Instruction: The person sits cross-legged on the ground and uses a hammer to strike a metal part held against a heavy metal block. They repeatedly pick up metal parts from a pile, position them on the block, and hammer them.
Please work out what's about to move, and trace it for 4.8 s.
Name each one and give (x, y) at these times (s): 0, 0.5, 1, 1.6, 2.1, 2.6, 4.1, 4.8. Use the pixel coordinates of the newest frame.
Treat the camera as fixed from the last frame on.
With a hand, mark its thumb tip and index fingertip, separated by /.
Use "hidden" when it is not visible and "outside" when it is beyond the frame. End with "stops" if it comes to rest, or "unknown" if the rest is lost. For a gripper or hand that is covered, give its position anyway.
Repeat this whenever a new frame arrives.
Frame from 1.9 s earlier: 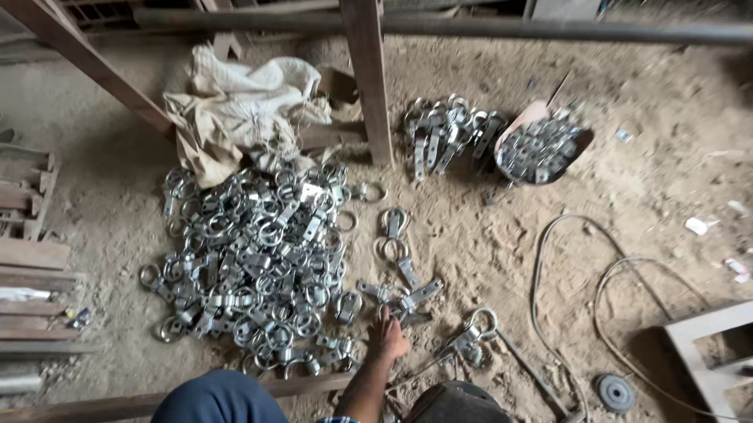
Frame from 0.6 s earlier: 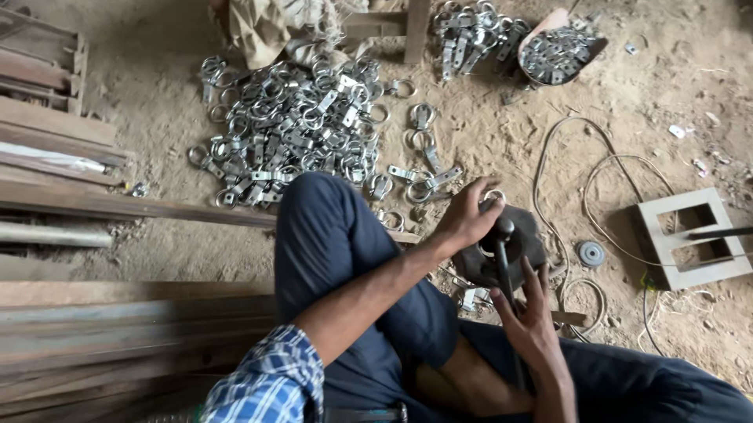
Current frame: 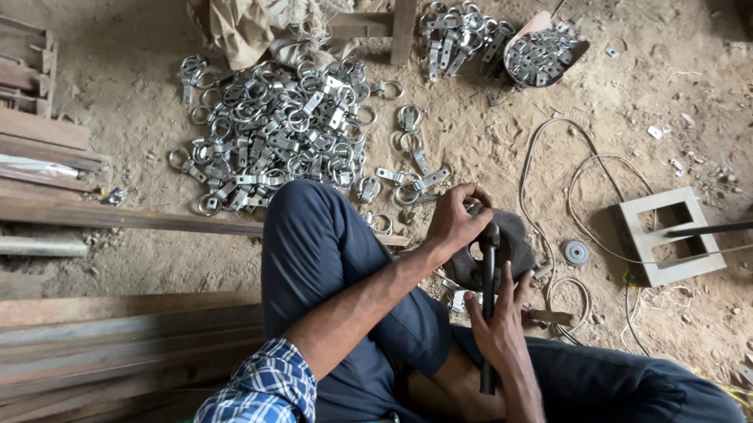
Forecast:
left hand: (487, 212)/(488, 208) (487, 216)/(490, 201) (493, 229)/(489, 221) (493, 218)/(474, 211) (492, 219)/(477, 211) (493, 219)/(478, 208) (493, 220)/(479, 210) (504, 252)/(492, 214)
right hand: (468, 293)/(511, 261) (471, 295)/(505, 262) (478, 297)/(519, 276) (485, 297)/(511, 289) (480, 302)/(502, 296) (479, 300)/(501, 294) (480, 300)/(501, 295) (484, 334)/(507, 289)

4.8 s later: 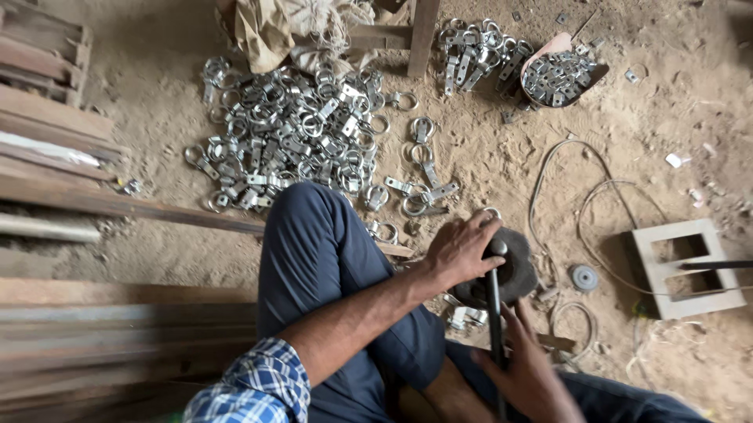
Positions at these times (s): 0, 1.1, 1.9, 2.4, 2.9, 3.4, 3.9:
hammer with dark metal handle: (495, 315) (560, 347) stops
left hand: (501, 267)/(491, 228) (468, 239)/(481, 209) (476, 231)/(491, 198) unknown
right hand: (476, 349)/(503, 304) outside outside outside outside outside (666, 370)/(671, 371)

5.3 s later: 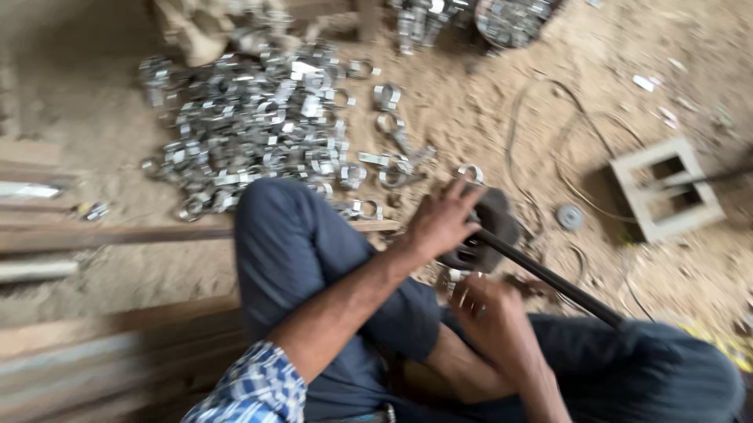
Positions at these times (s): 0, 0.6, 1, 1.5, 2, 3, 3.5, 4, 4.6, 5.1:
steel punch: hidden hidden hidden (510, 323) (527, 279) (518, 274) (514, 268) (510, 265) stops
left hand: (478, 231)/(482, 187) (481, 229)/(485, 184) (480, 229)/(484, 184) (480, 247)/(486, 183) (477, 258)/(488, 192) (475, 257)/(474, 240) (472, 255)/(473, 242) stops
right hand: (452, 302)/(453, 292) (374, 410)/(369, 405) outside/(369, 401) (488, 327)/(488, 308) (514, 272)/(525, 266) (509, 269)/(522, 258) (516, 270)/(534, 244) (516, 270)/(532, 255) (512, 270)/(527, 259) (513, 272)/(525, 256)

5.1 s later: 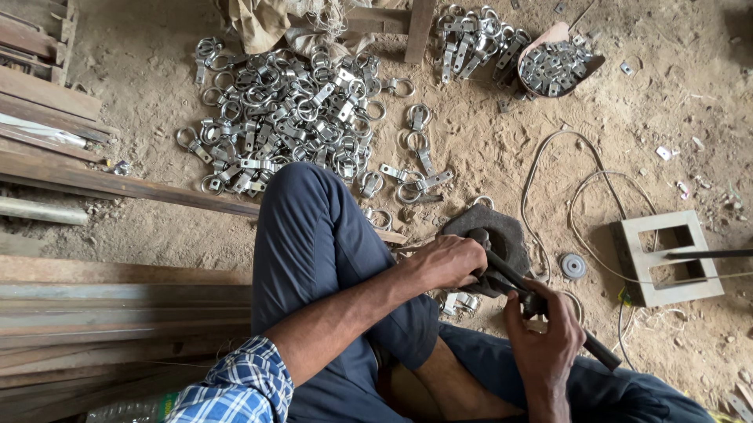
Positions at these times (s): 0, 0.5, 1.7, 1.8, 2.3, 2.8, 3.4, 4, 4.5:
hammer with dark metal handle: (539, 296) (539, 296) (539, 296) (539, 296) (539, 296) (539, 296) (545, 313) (556, 367) (521, 359)
left hand: (474, 277)/(474, 269) (460, 286)/(466, 276) (460, 286)/(465, 273) (461, 287)/(465, 274) (462, 284)/(462, 276) (514, 302)/(521, 288) (515, 299)/(522, 286) (510, 301)/(517, 281) (508, 300)/(514, 282)
right hand: (515, 294)/(529, 281) (531, 291)/(548, 272) (518, 291)/(531, 271) (519, 291)/(532, 270) (522, 292)/(532, 268) (521, 302)/(553, 265) (538, 318)/(551, 307) (562, 413)/(532, 389) (523, 401)/(498, 390)

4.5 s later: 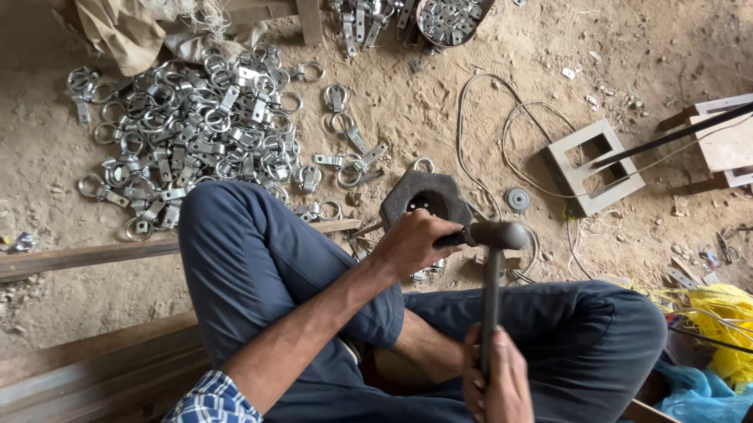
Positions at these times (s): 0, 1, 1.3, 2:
hammer with dark metal handle: (491, 300) (494, 283) (519, 285) (494, 313)
steel punch: (452, 239) (448, 231) (444, 229) (423, 223)
left hand: (463, 250)/(464, 231) (456, 244)/(460, 225) (456, 242)/(459, 223) (440, 239)/(436, 218)
right hand: (502, 337)/(478, 334) (506, 309)/(477, 327) (529, 314)/(497, 339) (508, 313)/(481, 334)

